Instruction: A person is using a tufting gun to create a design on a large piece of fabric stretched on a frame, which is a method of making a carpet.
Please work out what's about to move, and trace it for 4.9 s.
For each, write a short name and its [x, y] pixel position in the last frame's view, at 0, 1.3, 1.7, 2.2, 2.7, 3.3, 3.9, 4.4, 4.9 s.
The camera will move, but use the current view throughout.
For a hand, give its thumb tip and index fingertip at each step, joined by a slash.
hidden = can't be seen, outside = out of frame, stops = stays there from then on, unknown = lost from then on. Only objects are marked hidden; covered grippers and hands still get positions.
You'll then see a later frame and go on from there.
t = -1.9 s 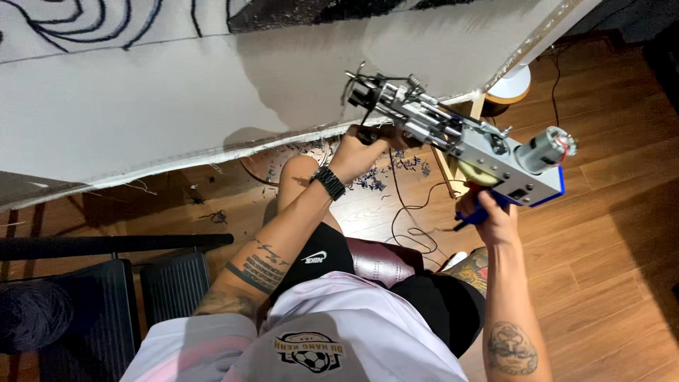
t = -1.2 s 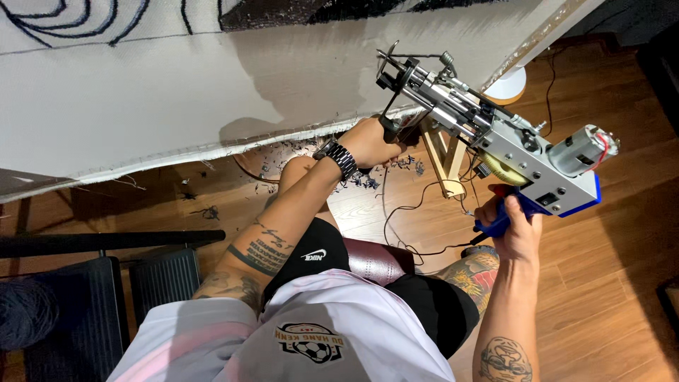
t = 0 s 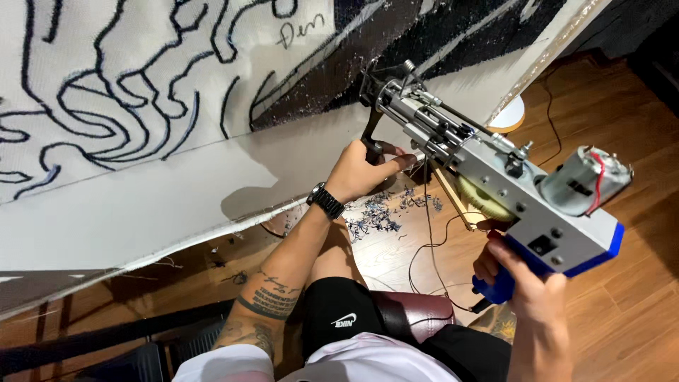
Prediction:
silver and blue tufting gun: [496, 180] [436, 142] [418, 125] [400, 108] [396, 103] [396, 103] [396, 96] [403, 86] [412, 68]
left hand: [411, 158]/[406, 162] [368, 117]/[323, 125] [347, 102]/[324, 120] [321, 85]/[296, 98] [313, 74]/[291, 91] [311, 75]/[292, 90] [308, 63]/[285, 84] [314, 52]/[285, 73] [319, 35]/[288, 56]
right hand: [494, 245]/[491, 232] [437, 210]/[443, 198] [410, 193]/[407, 196] [390, 177]/[386, 195] [388, 176]/[383, 178] [388, 177]/[380, 175] [388, 168]/[382, 171] [395, 159]/[397, 157] [404, 147]/[404, 142]

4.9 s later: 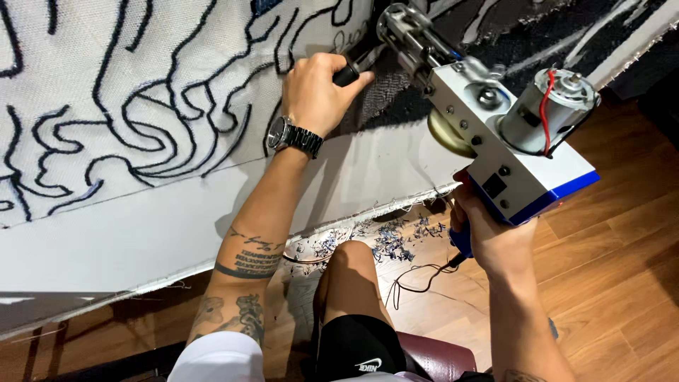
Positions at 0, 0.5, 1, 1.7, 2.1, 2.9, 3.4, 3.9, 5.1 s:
silver and blue tufting gun: [471, 109] [480, 97] [490, 84] [526, 121] [583, 170] [571, 198] [512, 203] [499, 195] [437, 157]
left hand: [371, 73]/[338, 91] [373, 60]/[335, 80] [377, 47]/[336, 68] [410, 114]/[418, 101] [478, 150]/[485, 151] [466, 197]/[467, 173] [431, 173]/[403, 178] [423, 168]/[393, 176] [360, 122]/[338, 132]
right hand: [462, 187]/[461, 182] [470, 177]/[471, 172] [478, 169]/[482, 164] [511, 212]/[524, 201] [572, 275]/[583, 270] [571, 295]/[572, 289] [509, 281]/[512, 269] [498, 274]/[506, 257] [442, 230]/[440, 252]

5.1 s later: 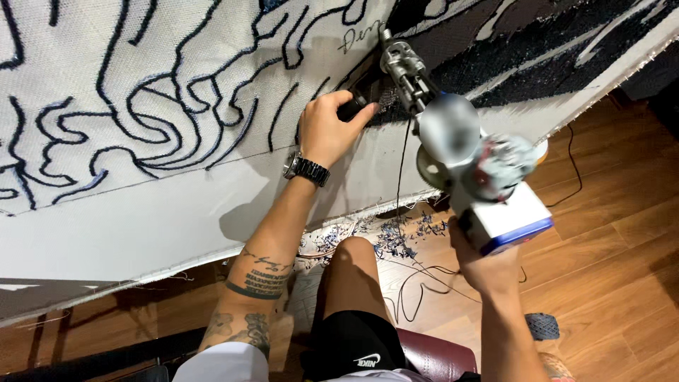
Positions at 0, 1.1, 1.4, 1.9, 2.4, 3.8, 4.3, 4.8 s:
silver and blue tufting gun: [454, 143] [474, 132] [480, 124] [492, 110] [508, 91] [629, 188] [633, 199] [613, 195]
left hand: [376, 106]/[353, 116] [376, 89]/[352, 108] [380, 84]/[355, 102] [384, 68]/[351, 92] [391, 52]/[353, 80] [489, 161]/[529, 135] [499, 176]/[522, 183] [486, 185]/[499, 195]
right hand: [456, 218]/[453, 240] [463, 210]/[461, 228] [470, 203]/[467, 220] [488, 200]/[485, 185] [496, 186]/[501, 170] [623, 309]/[625, 266] [635, 320]/[608, 272] [616, 310]/[590, 263]

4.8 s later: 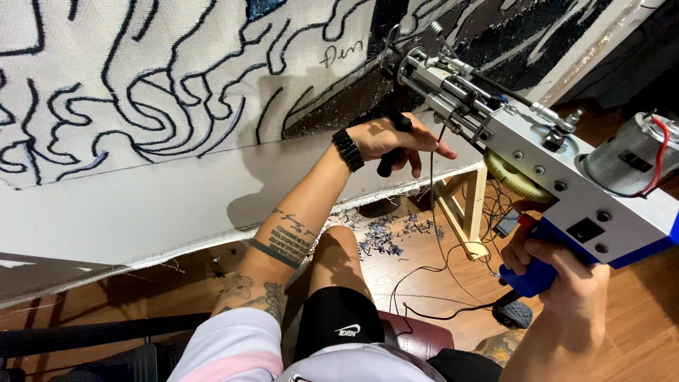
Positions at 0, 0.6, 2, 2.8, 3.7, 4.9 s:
silver and blue tufting gun: [529, 149] [475, 175] [452, 155] [456, 161] [495, 174] [476, 192]
left hand: [435, 146]/[448, 157] [409, 143]/[415, 151] [396, 121]/[398, 129] [399, 124]/[401, 132] [331, 127]/[313, 87] [325, 122]/[310, 83]
right hand: [534, 241]/[517, 207] [475, 244]/[479, 221] [450, 227]/[449, 203] [455, 232]/[456, 222] [486, 247]/[486, 227] [476, 280]/[475, 258]

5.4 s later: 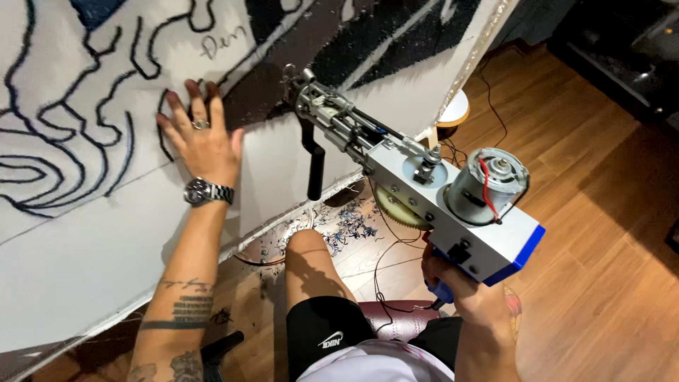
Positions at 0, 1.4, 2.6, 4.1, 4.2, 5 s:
silver and blue tufting gun: [410, 181] [426, 167] [419, 163] [412, 160] stops
left hand: [245, 129]/[213, 84] [325, 148]/[324, 144] [322, 146]/[320, 146] [319, 143]/[318, 142] [317, 143]/[314, 149] [317, 148]/[314, 158]
right hand: [432, 266]/[429, 244] [440, 247]/[432, 226] [433, 238]/[430, 220] [427, 237]/[426, 222] stops

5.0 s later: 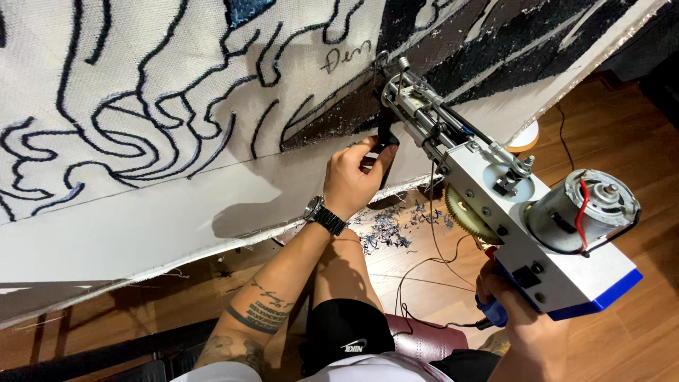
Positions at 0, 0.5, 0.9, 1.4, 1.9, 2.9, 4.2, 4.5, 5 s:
silver and blue tufting gun: [488, 190] [485, 188] [476, 171] [458, 161] [458, 158] [468, 131] [499, 93] [510, 80] [523, 59]
left hand: [387, 151]/[380, 160] [387, 147]/[381, 154] [379, 143]/[372, 130] [359, 127]/[348, 115] [352, 126]/[337, 112] [352, 108]/[338, 92] [363, 75]/[350, 60] [367, 65]/[354, 51] [371, 49]/[356, 34]
right hand: [492, 276]/[491, 257] [487, 272]/[492, 261] [476, 253]/[481, 245] [456, 230]/[460, 255] [447, 228]/[443, 246] [467, 211]/[464, 209] [497, 193]/[493, 171] [507, 189]/[499, 166] [517, 175]/[513, 151]

